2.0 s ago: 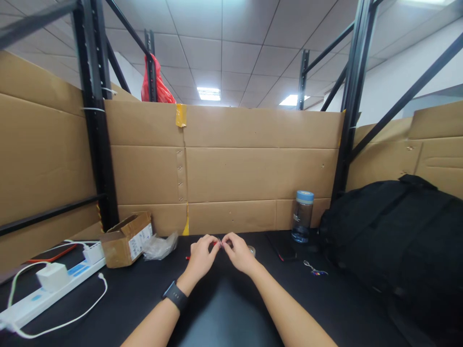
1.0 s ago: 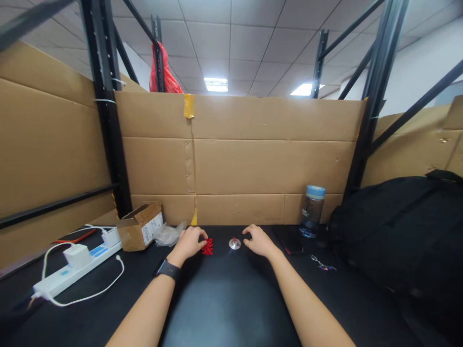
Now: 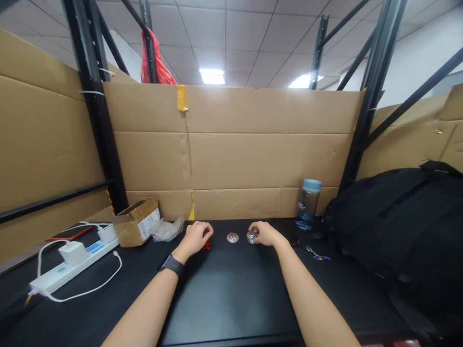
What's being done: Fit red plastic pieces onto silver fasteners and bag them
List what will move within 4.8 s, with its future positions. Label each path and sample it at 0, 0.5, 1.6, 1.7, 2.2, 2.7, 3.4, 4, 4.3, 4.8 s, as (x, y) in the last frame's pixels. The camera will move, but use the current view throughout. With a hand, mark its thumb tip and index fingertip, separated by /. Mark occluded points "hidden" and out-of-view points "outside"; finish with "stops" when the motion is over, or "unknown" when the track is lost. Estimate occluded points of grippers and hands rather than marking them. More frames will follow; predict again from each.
silver disc fastener: (252, 234) (245, 231) (224, 224) stops
small red plastic piece: (212, 232) (216, 228) (222, 224) (221, 224) (220, 226) (219, 226) (221, 226) stops
left hand: (210, 233)/(211, 235) (216, 229)/(217, 228) (222, 223)/(222, 225) (222, 223)/(222, 225) (218, 226)/(220, 227) (217, 226)/(221, 228) (218, 227)/(221, 228) (221, 227)/(223, 227) (224, 226)/(226, 227) (222, 227)/(218, 220)
right hand: (255, 244)/(249, 233) (250, 239)/(244, 225) (221, 234)/(222, 219) (221, 233)/(221, 221) (221, 235)/(218, 223) (221, 234)/(219, 229) (221, 234)/(220, 226) (224, 230)/(225, 224) (225, 228)/(228, 225) (225, 230)/(227, 228)

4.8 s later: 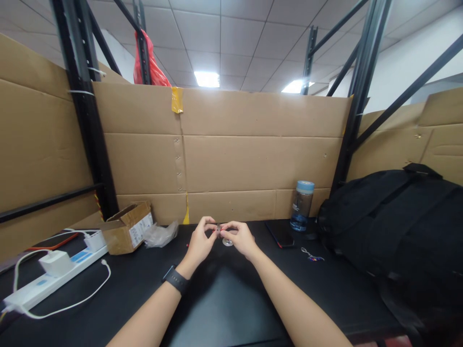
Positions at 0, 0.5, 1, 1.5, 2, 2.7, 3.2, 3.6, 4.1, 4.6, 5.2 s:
silver disc fastener: (228, 242) (228, 242) (228, 242) (228, 242) (228, 242) (249, 254) (247, 236) (252, 215) (232, 230) (235, 232) (243, 225)
silver disc fastener: (220, 229) (227, 240) (227, 241) (228, 241) (228, 241) (228, 246) (226, 236) (217, 226) (219, 230) (221, 232) (233, 227)
small clear plastic bag: hidden hidden (169, 230) (169, 228) (199, 217) (216, 230) (220, 231) (216, 231) (215, 233) (213, 235) (210, 230)
small red plastic piece: (221, 229) (225, 234) (229, 238) (230, 239) (230, 239) hidden hidden hidden hidden hidden hidden
left hand: (218, 231)/(214, 223) (205, 228)/(209, 225) (174, 230)/(167, 227) (173, 230)/(167, 227) (186, 220)/(190, 220) (226, 243)/(228, 247) (221, 233)/(221, 236) (212, 225)/(213, 227) (217, 229)/(218, 231) (218, 230)/(218, 232) (222, 241)/(221, 232)
right hand: (220, 233)/(223, 232) (230, 240)/(229, 241) (232, 243)/(230, 243) (233, 246)/(230, 246) (232, 253)/(230, 247) (237, 255)/(232, 253) (236, 232)/(234, 233) (240, 215)/(240, 216) (223, 228)/(224, 229) (223, 230)/(226, 225) (232, 226)/(233, 219)

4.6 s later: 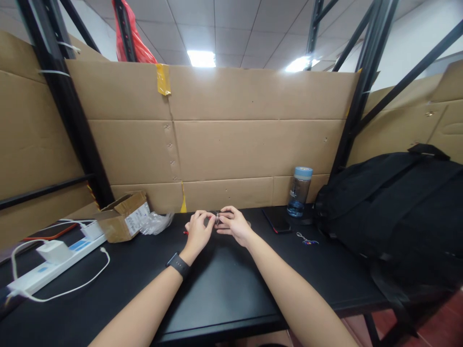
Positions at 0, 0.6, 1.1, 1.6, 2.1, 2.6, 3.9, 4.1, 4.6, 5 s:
silver disc fastener: (218, 219) (231, 214) (235, 228) (229, 229) (226, 230) (222, 230) (221, 224) (221, 223) (195, 217) (195, 214)
silver disc fastener: (217, 219) (229, 214) (233, 228) (227, 229) (224, 230) (221, 230) (220, 224) (220, 223) (194, 217) (193, 214)
small clear plastic bag: (209, 222) (206, 216) (219, 224) (215, 225) (216, 229) (216, 232) (219, 226) (218, 223) (191, 218) (192, 215)
left hand: (213, 218)/(214, 219) (218, 228)/(218, 219) (223, 244)/(229, 238) (219, 249)/(227, 242) (217, 252)/(229, 245) (215, 238)/(217, 232) (218, 234)/(220, 229) (216, 225)/(217, 223) (189, 216)/(190, 215) (198, 219)/(201, 220)
right hand: (218, 217)/(222, 213) (228, 214)/(229, 207) (235, 234)/(233, 227) (230, 240)/(228, 231) (225, 232)/(226, 224) (230, 226)/(226, 223) (228, 228)/(225, 229) (226, 220)/(224, 222) (223, 223)/(222, 217) (238, 219)/(236, 217)

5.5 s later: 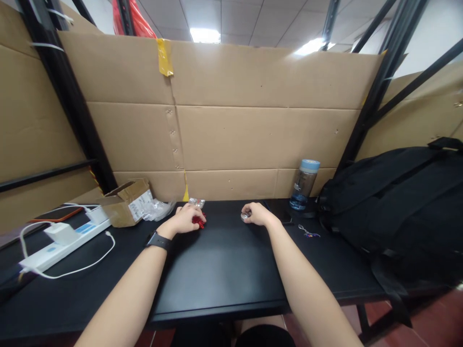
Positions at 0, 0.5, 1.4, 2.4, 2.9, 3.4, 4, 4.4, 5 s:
silver disc fastener: (246, 215) (246, 217) (218, 206) stops
small red plastic piece: (202, 223) (206, 217) (214, 206) (216, 206) (217, 205) (216, 205) (215, 205) (219, 208) (220, 208)
left hand: (196, 224)/(204, 222) (207, 219)/(208, 220) (218, 208)/(219, 209) (218, 208)/(218, 209) (220, 210)/(221, 208) (216, 209)/(218, 210) (215, 208)/(217, 209) (217, 207)/(218, 210) (216, 204)/(219, 206)
right hand: (246, 223)/(242, 215) (247, 223)/(243, 213) (216, 216)/(218, 200) (216, 216)/(221, 202) (217, 214)/(224, 205) (216, 216)/(221, 205) (216, 215)/(221, 205) (221, 205)/(221, 210) (223, 211)/(224, 214)

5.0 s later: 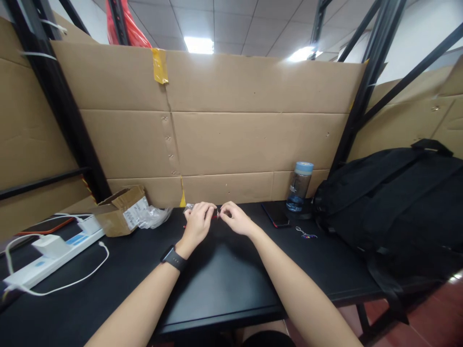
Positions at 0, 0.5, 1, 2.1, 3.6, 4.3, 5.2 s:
silver disc fastener: (218, 212) (224, 220) (229, 228) stops
silver disc fastener: hidden hidden (243, 221) (240, 210) (215, 212) (217, 215) (214, 228)
small red plastic piece: (217, 212) (223, 220) (232, 226) (232, 226) hidden hidden hidden
small red plastic piece: hidden hidden hidden (205, 215) (213, 213) (216, 216) (217, 229)
left hand: (213, 208)/(216, 210) (219, 222)/(222, 216) (192, 226)/(193, 225) (205, 215)/(205, 216) (211, 214)/(213, 216) (215, 215)/(218, 217) (219, 228)/(220, 230)
right hand: (221, 215)/(221, 218) (226, 215)/(226, 218) (241, 220)/(237, 213) (243, 219)/(236, 206) (218, 212)/(218, 215) (221, 217)/(222, 219) (228, 226)/(226, 222)

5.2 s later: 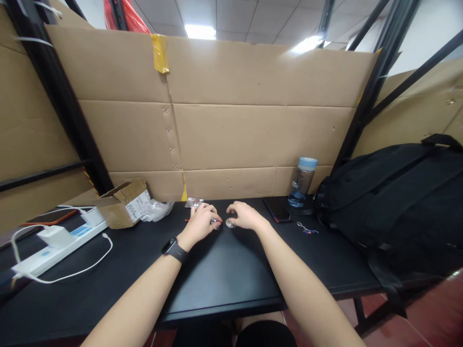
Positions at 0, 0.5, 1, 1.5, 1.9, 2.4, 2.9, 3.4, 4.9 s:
silver disc fastener: (230, 223) (227, 218) (220, 207) (222, 210) (225, 208) (227, 206) (229, 204) (242, 200) (235, 218)
silver disc fastener: (216, 222) (220, 216) (219, 207) (220, 210) (224, 208) (226, 206) (227, 204) (240, 200) (233, 219)
small clear plastic bag: hidden hidden hidden hidden (165, 208) (153, 205) (153, 194) (229, 223) (224, 219)
small red plastic piece: (218, 223) (217, 214) (217, 206) (218, 210) (219, 209) (221, 207) (223, 204) hidden hidden
left hand: (221, 222)/(222, 224) (217, 214)/(218, 217) (216, 207)/(216, 208) (218, 211)/(218, 212) (164, 212)/(165, 202) (151, 208)/(152, 205) (151, 190)/(153, 190) (212, 221)/(224, 219) (218, 237)/(236, 228)
right hand: (230, 221)/(227, 216) (231, 217)/(229, 219) (222, 209)/(223, 209) (223, 207)/(220, 203) (225, 205)/(224, 201) (226, 204)/(226, 200) (229, 201)/(229, 198) (239, 204)/(238, 194) (238, 229)/(238, 221)

